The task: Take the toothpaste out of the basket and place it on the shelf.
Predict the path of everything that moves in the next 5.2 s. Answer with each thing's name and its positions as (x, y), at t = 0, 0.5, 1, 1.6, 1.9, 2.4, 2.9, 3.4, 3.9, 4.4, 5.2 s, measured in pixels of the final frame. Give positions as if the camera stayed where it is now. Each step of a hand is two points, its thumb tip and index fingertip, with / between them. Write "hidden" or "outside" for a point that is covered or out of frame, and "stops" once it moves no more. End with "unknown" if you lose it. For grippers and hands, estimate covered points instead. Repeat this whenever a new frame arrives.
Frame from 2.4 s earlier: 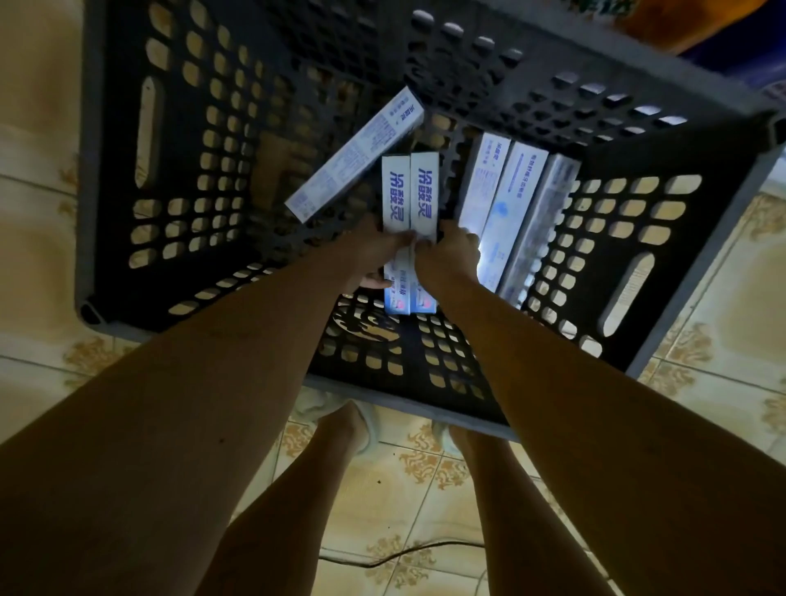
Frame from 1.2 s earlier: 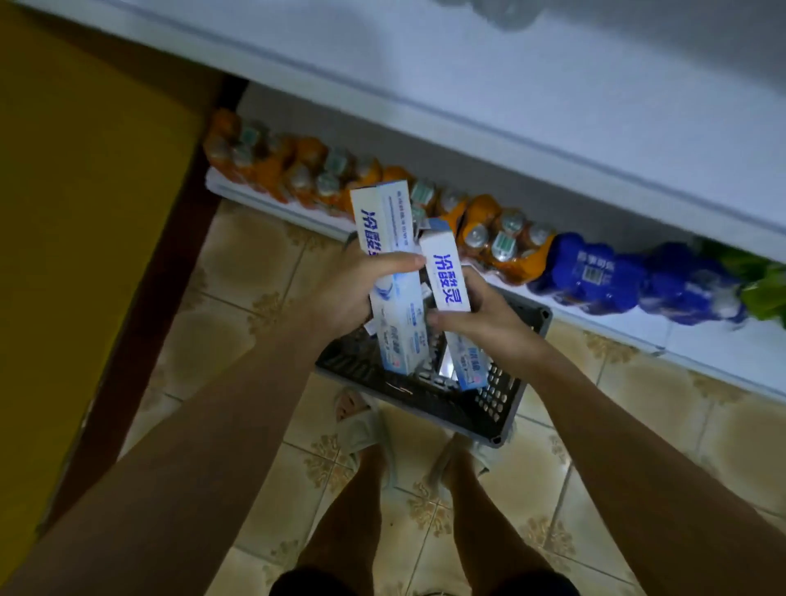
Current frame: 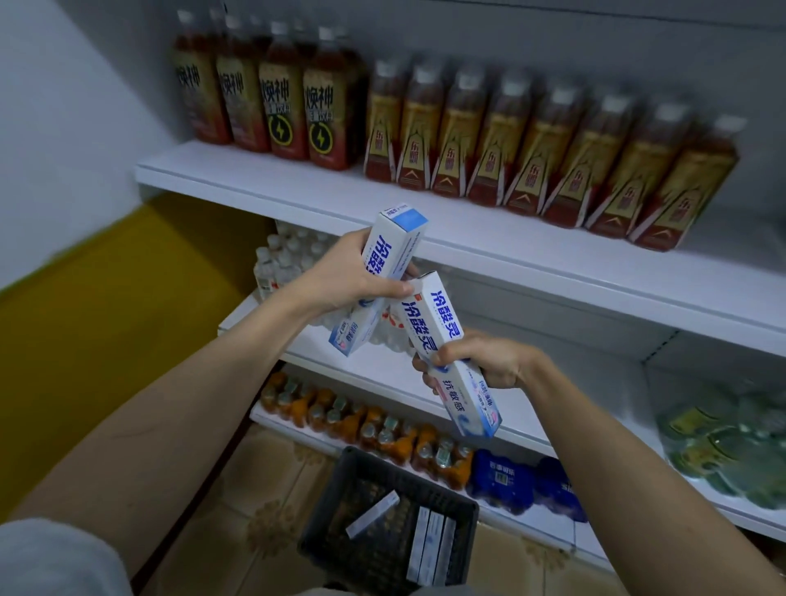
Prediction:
white and blue toothpaste box: (376, 280) (389, 271) (399, 272) (385, 251) (407, 184) (405, 47) outside outside outside outside outside
white and blue toothpaste box: (450, 356) (467, 352) (477, 356) (452, 281) (475, 207) (509, 15) outside outside outside stops
left hand: (411, 290)/(406, 267) (420, 282)/(422, 248) (430, 283)/(433, 253) (364, 187)/(395, 215) (381, 143)/(378, 102) (392, 75)/(419, 50) outside outside outside outside (395, 21)/(422, 14)
right hand: (429, 364)/(413, 351) (448, 359)/(430, 350) (452, 357)/(435, 350) (409, 282)/(418, 259) (439, 222)/(442, 184) (456, 74)/(452, 29) outside outside outside outside (520, 67)/(477, 66)

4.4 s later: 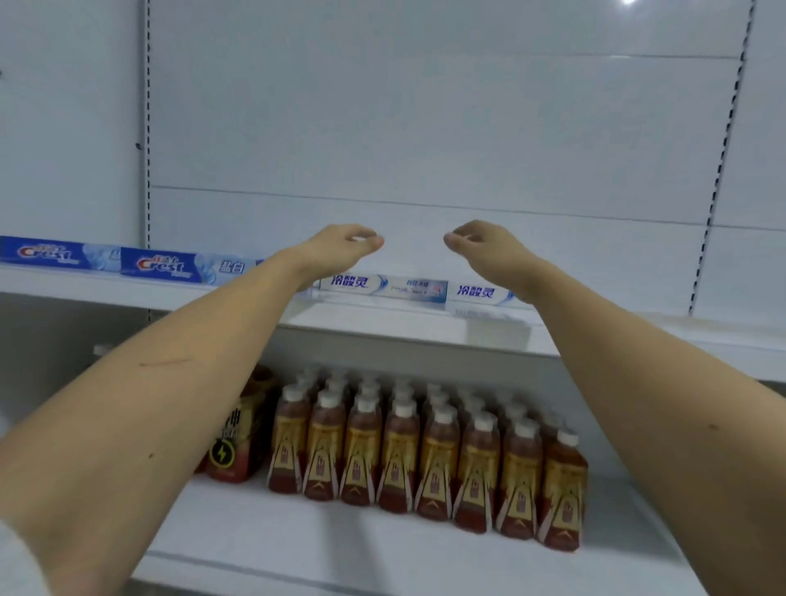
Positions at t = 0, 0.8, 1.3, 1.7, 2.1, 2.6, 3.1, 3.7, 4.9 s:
left hand: (383, 241)/(377, 239) (291, 451)/(316, 426) outside outside outside outside outside outside outside
right hand: (446, 234)/(450, 238) (400, 473)/(365, 461) outside outside outside outside outside outside outside

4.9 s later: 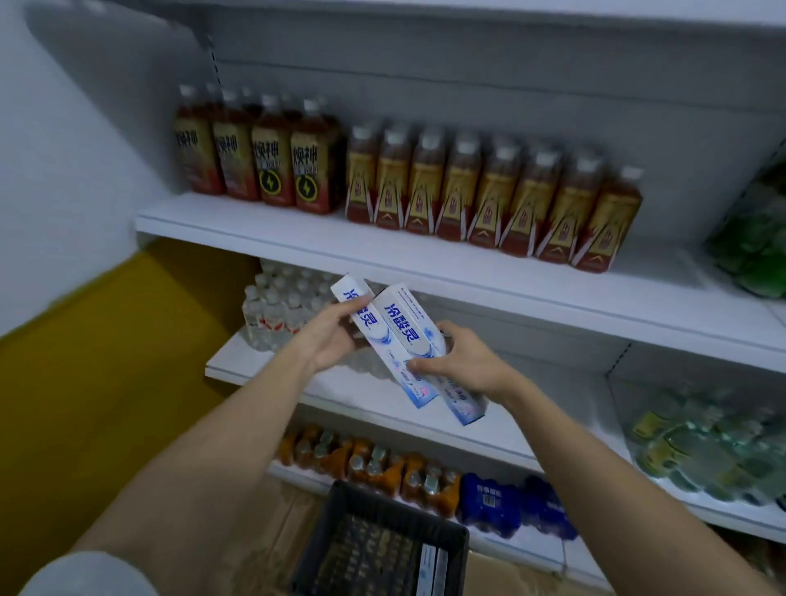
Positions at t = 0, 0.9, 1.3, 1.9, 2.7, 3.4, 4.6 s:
white and blue toothpaste box: (384, 342) (325, 168) outside outside outside outside hidden
white and blue toothpaste box: (430, 354) (480, 147) outside outside outside outside hidden
left hand: (374, 298)/(379, 291) (284, 181)/(301, 164) outside outside outside outside (400, 499)/(409, 503)
right hand: (413, 364)/(422, 340) (437, 158)/(452, 135) outside outside outside outside (450, 510)/(437, 515)

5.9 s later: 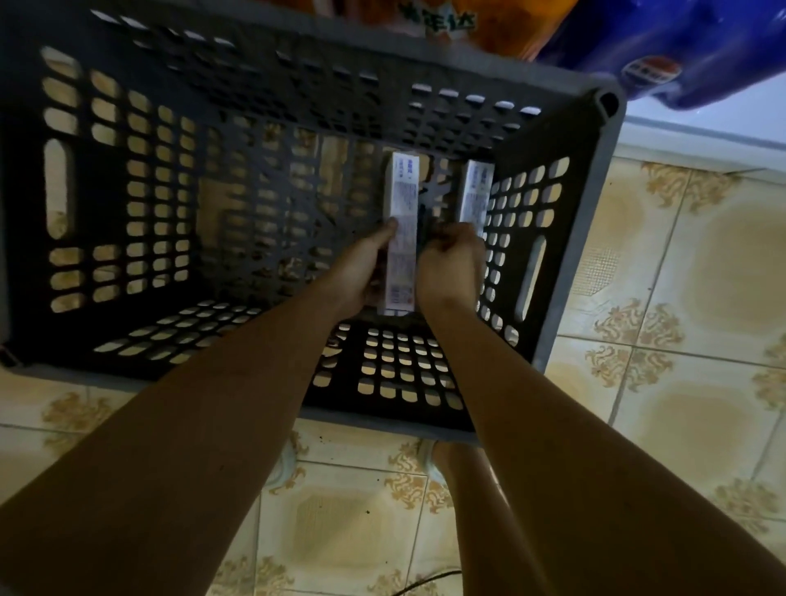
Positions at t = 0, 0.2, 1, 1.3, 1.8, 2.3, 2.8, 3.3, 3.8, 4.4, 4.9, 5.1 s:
white and blue toothpaste box: (400, 232) (389, 251) (343, 262) (340, 256) (236, 293) hidden hidden hidden hidden hidden hidden hidden
white and blue toothpaste box: (473, 221) (470, 230) (430, 241) (427, 239) (331, 335) hidden hidden hidden hidden hidden hidden hidden
left hand: (399, 222)/(404, 239) (413, 247)/(388, 242) (378, 243)/(352, 238) (380, 228)/(357, 225) (245, 153)/(327, 177) unknown
right hand: (433, 239)/(435, 228) (409, 234)/(413, 227) (431, 257)/(430, 247) (437, 230)/(397, 262) (225, 398)/(273, 276) unknown

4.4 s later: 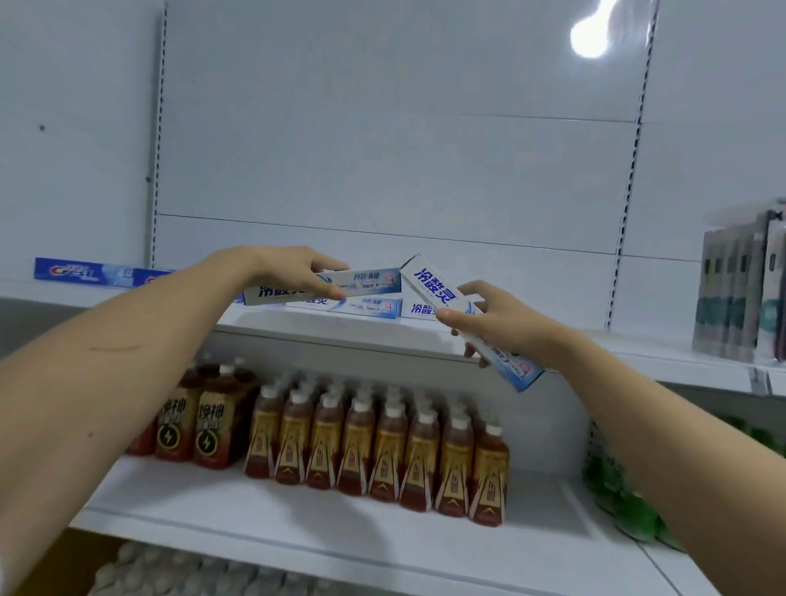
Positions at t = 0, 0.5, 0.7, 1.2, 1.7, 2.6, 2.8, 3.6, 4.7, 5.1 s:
white and blue toothpaste box: (323, 286) (334, 306) (340, 307) (329, 306) (324, 305) (341, 303) stops
white and blue toothpaste box: (470, 323) (504, 294) (498, 308) (477, 320) (470, 316) (476, 316) (476, 316) (476, 316) hidden hidden
row of blue Crest toothpaste boxes: (83, 273) (83, 273) (83, 273) (83, 273) (83, 273) (83, 273) (83, 273) (83, 273) (105, 275) (149, 275)
left hand: (351, 291)/(361, 275) (352, 316)/(357, 304) (367, 317)/(359, 311) (345, 315)/(353, 303) (344, 306)/(348, 281) (80, 221)/(125, 243) outside/(22, 274) outside (78, 279)/(125, 255) (129, 281)/(159, 258)
right hand: (437, 313)/(449, 298) (464, 299)/(473, 279) (461, 316)/(461, 295) (465, 322)/(448, 302) (468, 311)/(459, 289) (251, 259)/(266, 269) (105, 261)/(151, 273) outside/(46, 257) (126, 271)/(142, 250) (167, 283)/(183, 267)

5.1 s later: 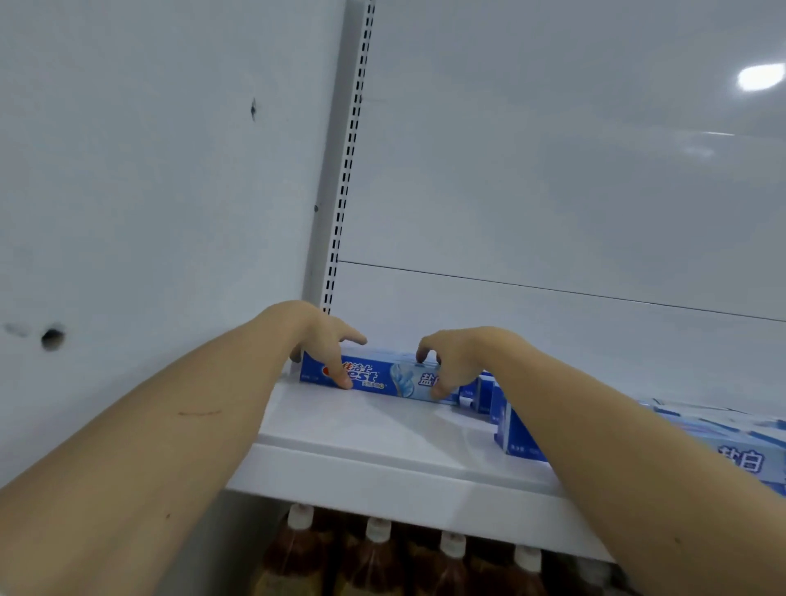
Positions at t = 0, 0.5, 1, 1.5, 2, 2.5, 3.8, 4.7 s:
row of blue Crest toothpaste boxes: (379, 374) (382, 377) (380, 377) (384, 378) (385, 376) (386, 377) (504, 381) (504, 381)
row of blue Crest toothpaste boxes: (663, 449) (663, 449) (663, 449) (663, 449) (663, 449) (663, 449) (677, 452) (561, 406)
left hand: (352, 386)/(364, 336) (368, 319)/(339, 326) (359, 323)/(329, 347) (358, 313)/(332, 352) (392, 376)/(389, 343) (394, 308)/(350, 322) (603, 454)/(533, 389) (511, 397)/(483, 352)
right hand: (425, 394)/(418, 356) (434, 322)/(439, 325) (450, 328)/(452, 344) (434, 325)/(435, 337) (422, 375)/(417, 342) (434, 383)/(429, 349) outside/(715, 423) (623, 430)/(617, 394)

